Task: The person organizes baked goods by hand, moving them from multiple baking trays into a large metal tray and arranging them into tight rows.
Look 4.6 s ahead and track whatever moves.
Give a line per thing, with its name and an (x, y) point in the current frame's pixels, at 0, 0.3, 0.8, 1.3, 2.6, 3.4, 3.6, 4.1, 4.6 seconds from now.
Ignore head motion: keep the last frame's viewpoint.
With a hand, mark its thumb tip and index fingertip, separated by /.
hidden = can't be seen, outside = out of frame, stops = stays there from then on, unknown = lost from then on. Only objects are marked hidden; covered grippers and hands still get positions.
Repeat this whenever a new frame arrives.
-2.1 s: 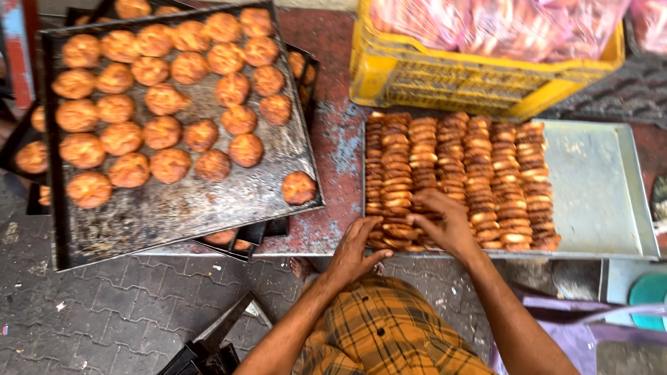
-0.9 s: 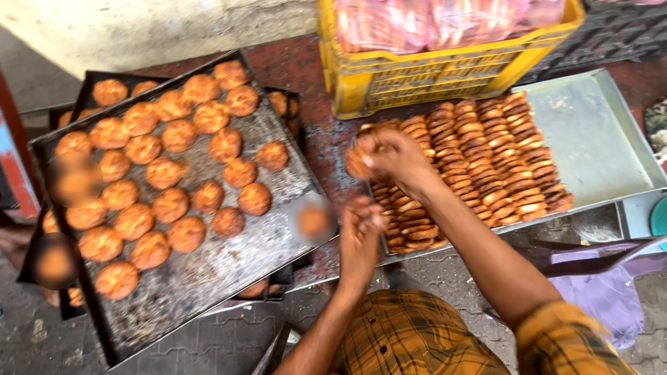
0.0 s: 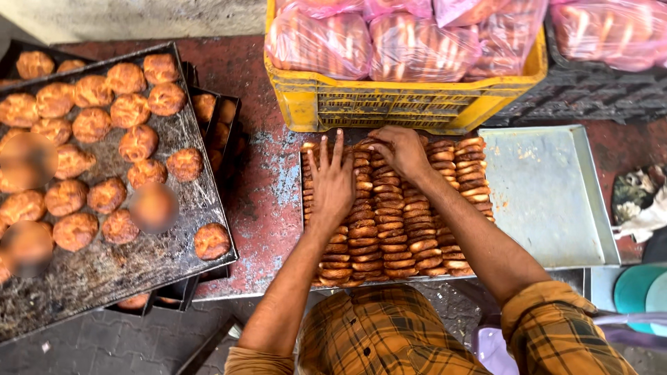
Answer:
round golden-brown bun: (364, 145) (354, 144) (350, 147) (354, 142) (350, 144) (349, 147) (349, 147) hidden hidden
left hand: (352, 169)/(348, 155) (355, 170)/(343, 153) (326, 130)/(326, 125) (344, 141)/(347, 140) (339, 144)/(342, 139) (345, 135)/(348, 133) (329, 151)/(333, 139) (167, 268)/(167, 249) (85, 276)/(88, 261)
right hand: (372, 146)/(371, 135) (365, 147)/(363, 135) (362, 150)/(362, 141) (370, 144)/(369, 136) (366, 143)/(371, 154) (364, 149)/(366, 131) (401, 144)/(403, 134) (197, 162)/(193, 144) (162, 171)/(141, 159)

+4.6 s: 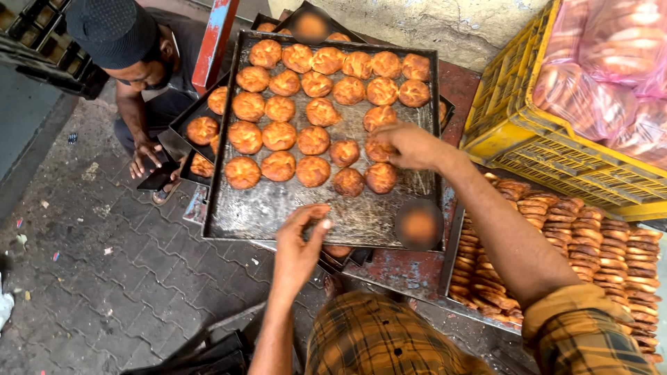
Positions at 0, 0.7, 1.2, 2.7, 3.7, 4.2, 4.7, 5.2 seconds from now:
irregular golden bun with a pointed edge: (322, 111) (356, 115) (502, 211) (537, 323) (532, 323) (533, 325) hidden hidden
left hand: (328, 223)/(327, 210) (337, 222)/(330, 208) (349, 228)/(338, 211) (523, 347)/(517, 320) (526, 346)/(519, 327) (518, 350)/(515, 335) (479, 320)/(479, 309) (339, 215)/(327, 202)
right hand: (387, 159)/(373, 141) (347, 129)/(354, 103) (513, 216)/(519, 197) (546, 337)/(550, 324) (538, 334)/(541, 319) (607, 337)/(607, 330) (568, 305)/(576, 299) (389, 190)/(384, 168)

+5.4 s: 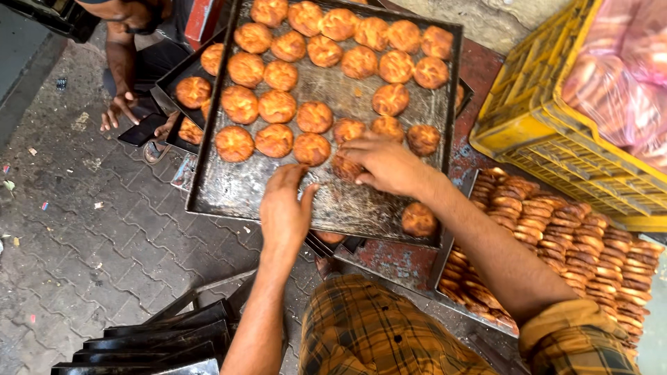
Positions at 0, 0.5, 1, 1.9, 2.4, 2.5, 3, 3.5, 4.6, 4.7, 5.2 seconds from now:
round dark-brown bun: (348, 166) (366, 181) (561, 259) (608, 213) (585, 208) (584, 204) (586, 205) (591, 206) hidden hidden hidden
left hand: (314, 185)/(301, 169) (340, 188)/(334, 173) (551, 266)/(546, 239) (575, 242)/(580, 210) (559, 245)/(573, 219) (560, 245)/(574, 219) (559, 249)/(575, 221) (585, 275)/(585, 253) (336, 152)/(329, 120) (344, 144)/(337, 107) (321, 115)/(316, 93)
right hand: (357, 186)/(342, 155) (360, 196)/(363, 175) (555, 276)/(568, 243) (611, 216)/(614, 201) (590, 211)/(586, 199) (590, 212)/(584, 198) (588, 208)/(582, 204) (603, 212)/(613, 188) (411, 123)/(412, 101) (380, 131)/(381, 102) (360, 76)/(361, 49)

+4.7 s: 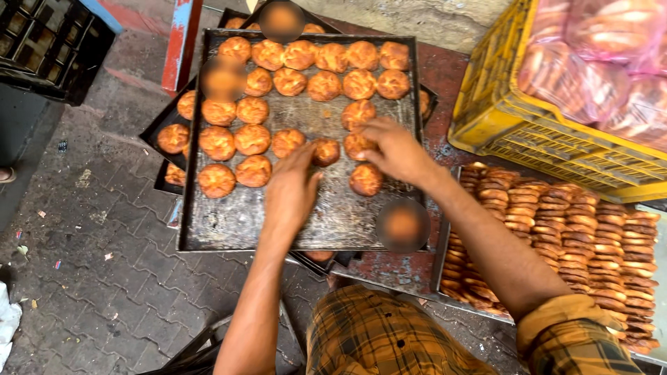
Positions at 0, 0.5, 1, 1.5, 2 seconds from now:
round golden-brown bun: (324, 85) (326, 93) (342, 132) (550, 247) (644, 346)
left hand: (323, 176)/(310, 143) (297, 153)/(290, 133) (331, 183)/(319, 160) (537, 253)/(534, 233) (585, 373)/(578, 337)
right hand: (356, 157)/(353, 131) (331, 109)/(329, 83) (336, 133)/(339, 114) (554, 263)/(565, 234) (656, 357)/(659, 337)

